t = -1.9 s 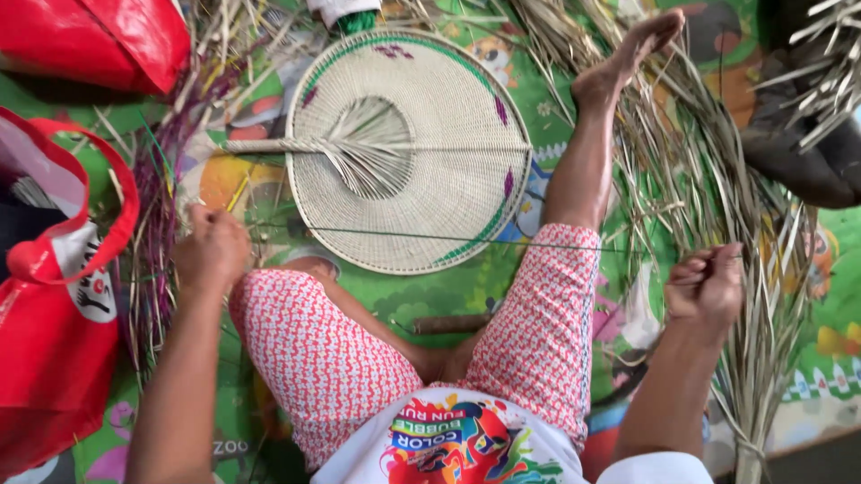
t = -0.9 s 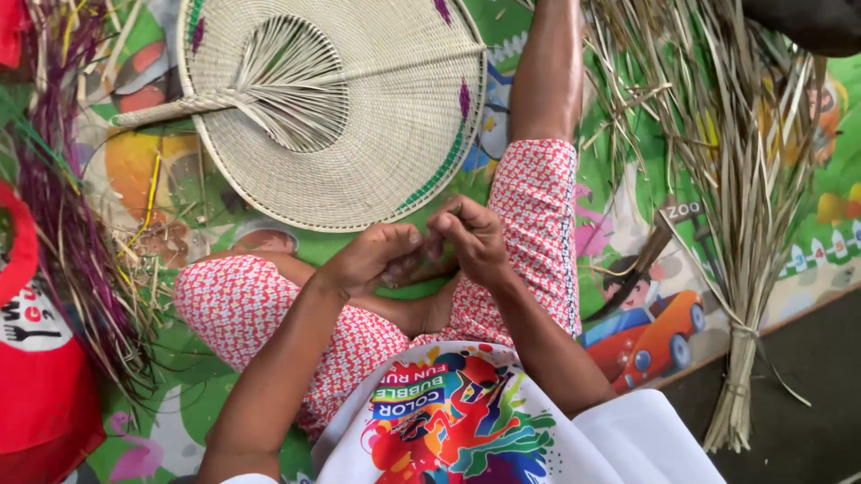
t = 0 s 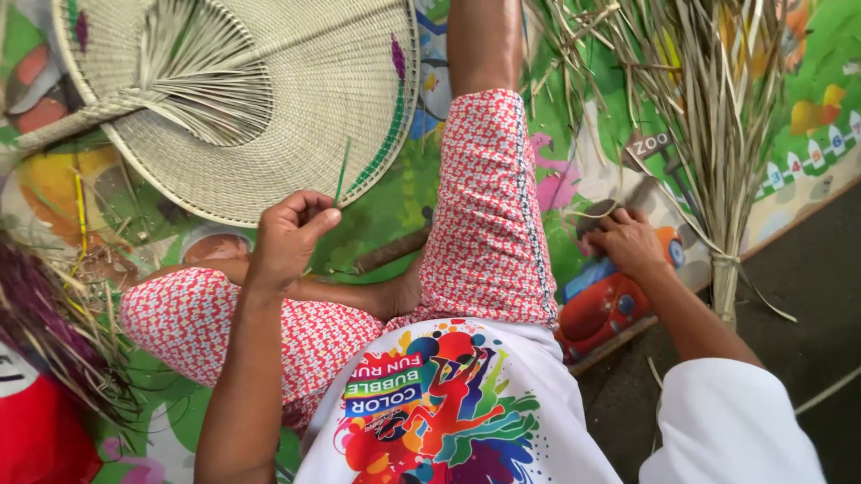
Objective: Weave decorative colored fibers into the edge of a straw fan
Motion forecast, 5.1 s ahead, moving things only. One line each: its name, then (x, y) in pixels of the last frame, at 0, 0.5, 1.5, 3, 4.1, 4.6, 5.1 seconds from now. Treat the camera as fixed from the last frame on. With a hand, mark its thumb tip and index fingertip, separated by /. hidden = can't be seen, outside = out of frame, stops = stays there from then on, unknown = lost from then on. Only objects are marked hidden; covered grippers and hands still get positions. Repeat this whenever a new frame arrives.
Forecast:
thin green fiber strip: (339, 188) (354, 197) hidden (279, 223) (267, 214) (336, 222) (346, 204)
curved knife with wooden handle: (619, 215) (517, 187) (334, 193) (582, 238) stops
thin wooden weaving stick: hidden hidden hidden hidden (403, 156) (401, 164) (385, 180)
left hand: (341, 212)/(336, 202) (368, 206)/(364, 202) (372, 230)/(371, 229) (360, 242)/(357, 237) (323, 193)/(321, 186) (338, 234)/(328, 224) (346, 215)/(348, 211)
right hand: (590, 242)/(599, 239) (528, 190)/(537, 186) (375, 182)/(384, 212) (433, 135)/(445, 126) (427, 140)/(428, 146) (412, 145)/(424, 138) (390, 166)/(396, 164)

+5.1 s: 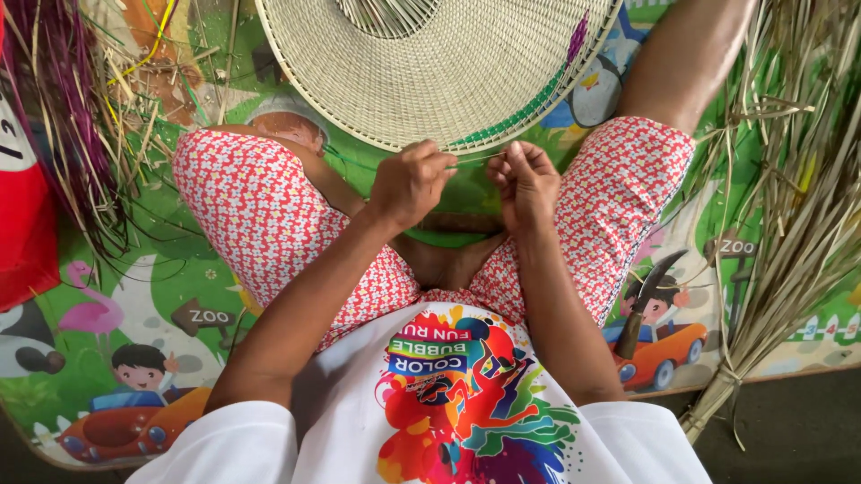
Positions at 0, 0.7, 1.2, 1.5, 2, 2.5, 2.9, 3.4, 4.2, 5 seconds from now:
thin green fiber strip: (460, 161) (426, 121) (418, 131) (422, 143) (426, 148) (426, 149) (428, 150) (343, 193) (356, 189) (361, 192)
thin wooden weaving stick: (500, 156) (504, 145) (494, 134) (493, 132) (487, 132) (489, 135) (488, 135) (488, 131) (500, 133) (500, 132)
left hand: (456, 173)/(456, 169) (439, 120)/(437, 130) (425, 130)/(422, 140) (415, 147)/(414, 149) (414, 153)/(413, 153) (410, 151)/(408, 153) (409, 145)/(410, 152) (411, 147)/(409, 152) (416, 145)/(412, 147) (421, 143)/(422, 146)
right hand: (515, 146)/(519, 146) (561, 144)/(529, 125) (523, 130)/(519, 126) (516, 116)/(524, 113) (503, 112)/(510, 110) (501, 115)/(508, 115) (503, 116)/(508, 116) (506, 116)/(510, 116) (523, 119)/(525, 117) (520, 119)/(522, 121)

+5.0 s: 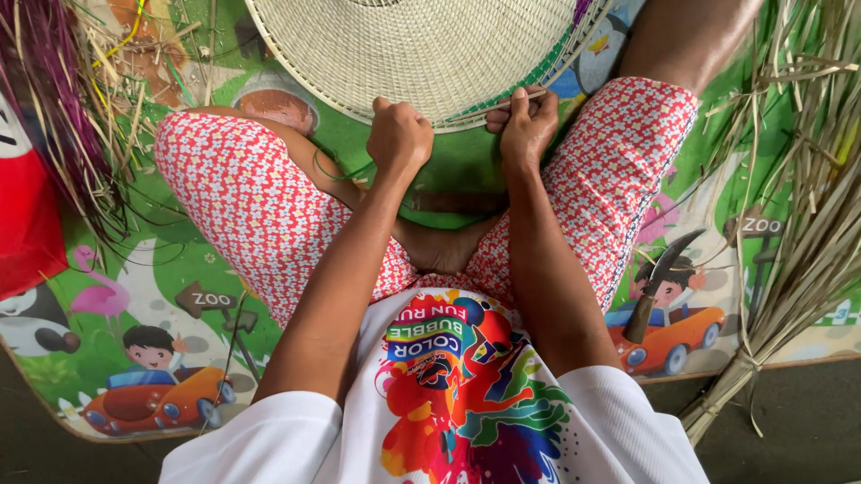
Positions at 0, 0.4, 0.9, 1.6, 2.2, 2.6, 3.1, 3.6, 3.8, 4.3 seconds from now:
left hand: (417, 119)/(418, 122) (406, 123)/(403, 125) (420, 120)/(416, 121) (405, 129)/(403, 124) (404, 127)/(402, 120) (405, 129)/(404, 126) (414, 116)/(408, 122) (414, 121)/(408, 112) stops

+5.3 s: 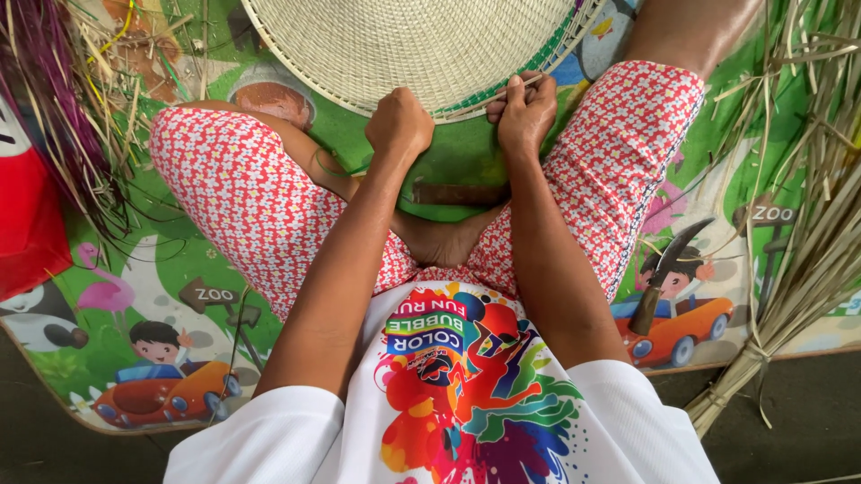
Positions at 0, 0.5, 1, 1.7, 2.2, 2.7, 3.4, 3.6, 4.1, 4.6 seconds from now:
thin green fiber strip: (350, 173) (357, 171) (439, 112) (434, 99) (441, 107) (440, 112) (445, 112) (450, 108) (442, 112) (443, 111)
thin wooden weaving stick: (498, 94) (497, 92) (535, 74) (517, 72) (507, 73) (509, 80) (521, 83) stops
left hand: (417, 111)/(409, 112) (415, 119)/(413, 112) (432, 108)/(429, 97) (429, 111)/(425, 113) (435, 111)/(427, 119) (417, 112)/(424, 118) (433, 108)/(431, 115) (436, 106)/(435, 112) (418, 110)/(420, 117) (423, 109)/(423, 115)
right hand: (519, 77)/(521, 77) (497, 87)/(488, 97) (506, 81)/(508, 93) (519, 55)/(521, 57) (509, 59)/(512, 60) (507, 63)/(517, 66) (539, 64)/(543, 64) stops

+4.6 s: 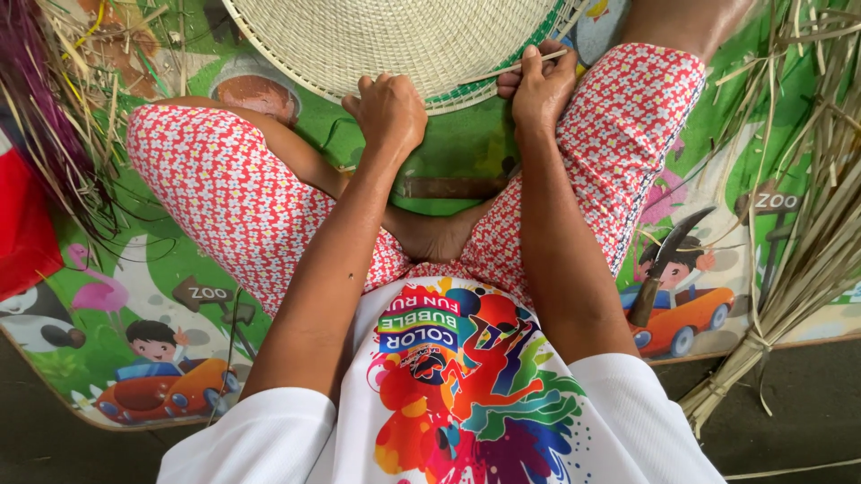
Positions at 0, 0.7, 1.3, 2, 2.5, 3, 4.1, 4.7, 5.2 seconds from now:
thin green fiber strip: (433, 100) (444, 99) (443, 100) (383, 125) (390, 125) (382, 119) (445, 95) (440, 98) (443, 104)
thin wooden weaving stick: (514, 67) (511, 70) (476, 84) (526, 59) (528, 69) (517, 63) (519, 49) (509, 56) (511, 68)
left hand: (412, 97)/(412, 104) (422, 97)/(424, 101) (431, 101)/(420, 103) (447, 149)/(460, 108) (457, 142)/(461, 103) (454, 99)/(463, 68) (436, 101)/(434, 107) (432, 105)/(432, 109) (433, 105)/(430, 114)
right hand: (535, 47)/(541, 46) (531, 49)/(538, 47) (458, 90)/(468, 88) (507, 51)/(511, 64) (507, 71)/(510, 78) (488, 62)/(507, 87) (533, 27)/(532, 31) (524, 29)/(525, 27) (518, 40)/(526, 51)

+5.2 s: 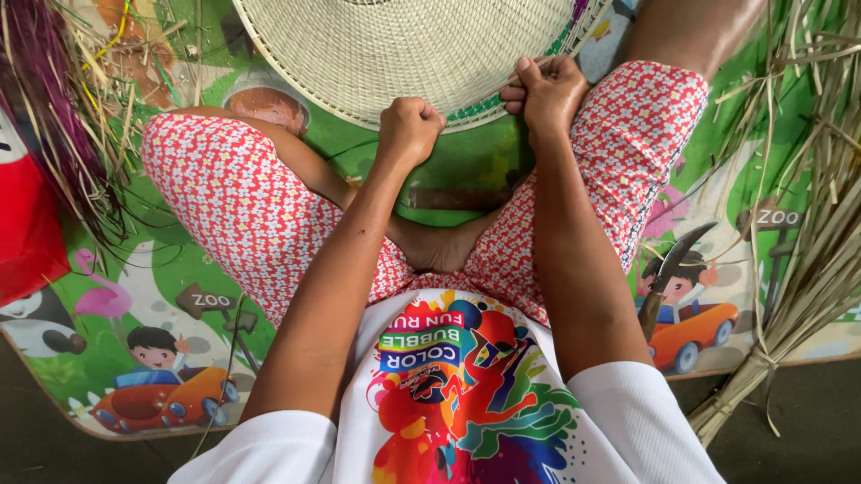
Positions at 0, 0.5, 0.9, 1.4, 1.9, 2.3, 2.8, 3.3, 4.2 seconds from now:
thin green fiber strip: (449, 117) (371, 139) (371, 139) (374, 141) (365, 146) (369, 145) (368, 142) (458, 100) (451, 118)
right hand: (524, 57)/(532, 68) (529, 56)/(533, 65) (550, 54)/(552, 61) (551, 54)/(552, 63) (551, 55)/(553, 62) (552, 56)/(554, 62) (553, 56)/(555, 61) (542, 51)/(545, 58) (526, 61)/(530, 66)

